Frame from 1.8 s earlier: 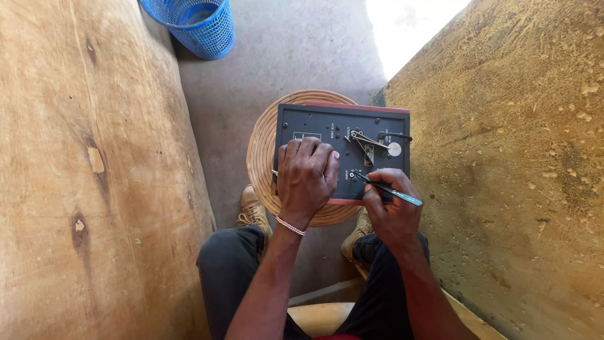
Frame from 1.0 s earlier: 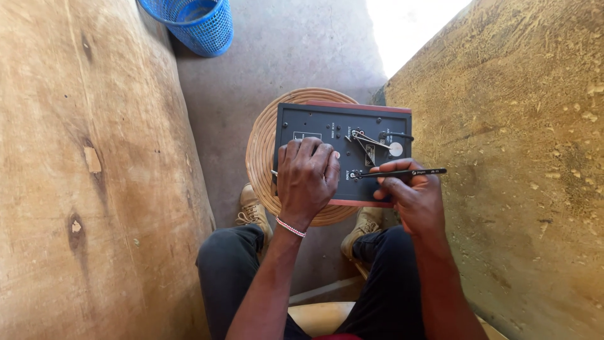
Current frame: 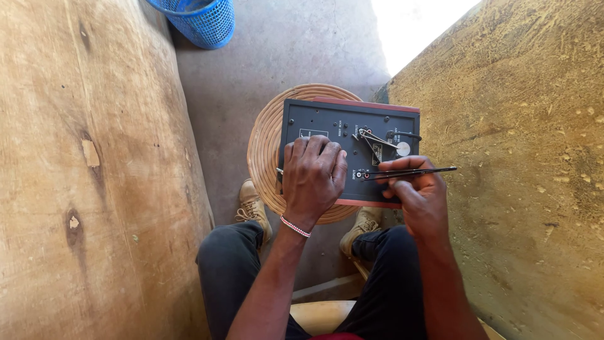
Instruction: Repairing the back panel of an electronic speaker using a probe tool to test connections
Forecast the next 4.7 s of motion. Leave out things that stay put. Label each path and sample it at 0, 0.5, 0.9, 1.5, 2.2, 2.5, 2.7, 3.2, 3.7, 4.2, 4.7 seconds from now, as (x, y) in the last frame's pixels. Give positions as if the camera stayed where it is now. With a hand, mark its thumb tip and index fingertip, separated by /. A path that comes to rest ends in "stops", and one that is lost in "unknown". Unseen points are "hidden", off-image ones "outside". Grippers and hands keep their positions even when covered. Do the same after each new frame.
black metal tweezers: (411, 173) (407, 162) (406, 152) (412, 170) (396, 146) (379, 124) (385, 126) (417, 179) (414, 178) (416, 172) (413, 183)
left hand: (341, 151)/(339, 147) (346, 145)/(342, 140) (348, 143)/(341, 133) stops
right hand: (394, 176)/(397, 167) (381, 162)/(389, 159) (381, 160)/(388, 155) (387, 172)/(401, 163) (373, 152)/(384, 148) (365, 138)/(373, 135) (370, 135)/(375, 134) (395, 177)/(406, 171) (390, 174)/(402, 170) (389, 168)/(398, 164) (390, 176)/(400, 172)

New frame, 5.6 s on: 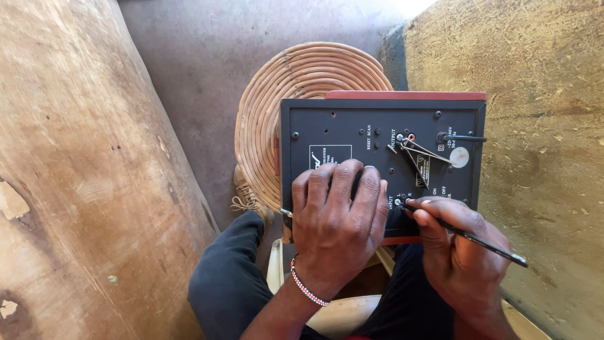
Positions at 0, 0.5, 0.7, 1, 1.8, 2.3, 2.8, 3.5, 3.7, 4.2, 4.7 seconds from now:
black metal tweezers: (462, 233) (483, 245) (470, 253) (469, 253) (441, 265) (440, 265) (447, 262) (424, 262) (420, 262) (432, 265) (458, 261)
right hand: (416, 215)/(429, 204) (434, 229)/(450, 218) (431, 237)/(454, 230) (431, 236)/(453, 230) (410, 242)/(420, 243) (413, 244)/(424, 244) (417, 240)/(432, 240) (405, 237)/(412, 244) (398, 241)/(408, 249) (409, 253)/(419, 242) (425, 241)/(433, 230)

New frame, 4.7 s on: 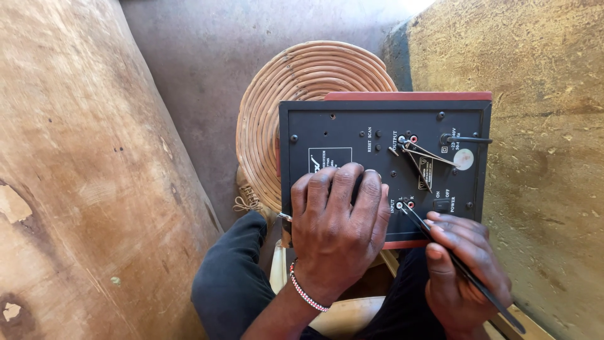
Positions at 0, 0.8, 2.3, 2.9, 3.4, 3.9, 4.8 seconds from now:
black metal tweezers: (460, 264) (462, 272) (420, 267) (460, 270) (470, 263) (445, 264) (450, 298)
left hand: (383, 189)/(373, 171) (383, 191)/(373, 172) (383, 190)/(377, 174) (385, 190)/(378, 172) (388, 228)/(403, 217) (382, 241)/(392, 232) (391, 275)/(397, 265)
right hand: (426, 245)/(434, 234) (417, 246)/(424, 230) (399, 246)/(405, 251) (428, 263)/(462, 258) (440, 264)/(468, 253) (452, 285)/(452, 266) outside/(491, 306)

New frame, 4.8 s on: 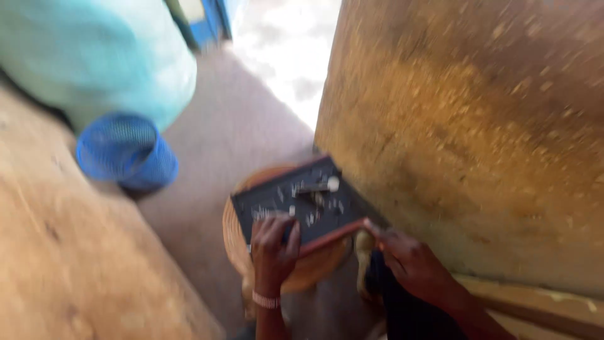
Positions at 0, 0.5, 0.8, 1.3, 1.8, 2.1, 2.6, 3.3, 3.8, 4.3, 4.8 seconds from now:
black metal tweezers: (364, 238) (374, 248) (373, 234) (374, 235) (375, 236) (376, 236) (370, 234) (356, 224) (356, 225) (359, 216) (353, 218)
left hand: (297, 227)/(296, 220) (298, 217)/(301, 216) (298, 216)/(301, 213) (297, 215)/(300, 210) (297, 217)/(297, 211) (296, 216)/(295, 211) (299, 218)/(298, 211) (304, 221)/(301, 211) (308, 224)/(308, 218) (298, 216)/(296, 201) (297, 214)/(294, 202)
right hand: (385, 254)/(366, 222) (365, 253)/(347, 230) (368, 242)/(349, 221) (372, 245)/(349, 222) (375, 239)/(357, 218) (373, 244)/(358, 222) (366, 240)/(359, 226) (353, 232)/(345, 225) (363, 243)/(348, 220) (336, 217)/(337, 207) (329, 217)/(334, 210)

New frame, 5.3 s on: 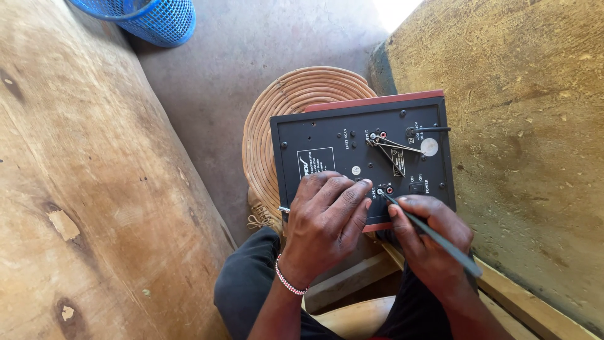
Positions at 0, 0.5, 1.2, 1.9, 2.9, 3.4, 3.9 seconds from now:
black metal tweezers: (430, 232) (410, 245) (431, 235) (421, 241) (459, 205) (446, 188) (431, 162)
right hand: (393, 213)/(402, 204) (385, 221)/(396, 218) (394, 217)/(406, 205) (389, 215)/(399, 216) (423, 208)/(422, 194) (401, 198)/(412, 182) (392, 178)/(403, 169)

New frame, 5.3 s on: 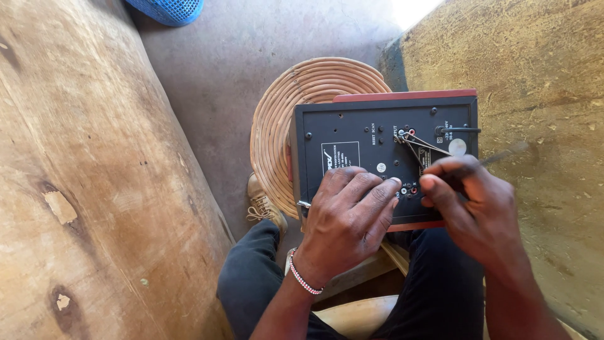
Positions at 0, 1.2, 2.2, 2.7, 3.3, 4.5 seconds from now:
black metal tweezers: (469, 166) (469, 223) (455, 249) (459, 247) (443, 226) (443, 224)
left hand: (393, 202)/(397, 182) (394, 201)/(398, 181) (400, 204)/(405, 186) (405, 211)/(407, 189) (401, 210)/(407, 193) (392, 202)/(401, 174)
right hand: (424, 184)/(430, 176) (420, 209)/(430, 195) (412, 226)/(420, 213) (413, 229)/(421, 209) (447, 233)/(433, 198) (431, 226)/(430, 206)

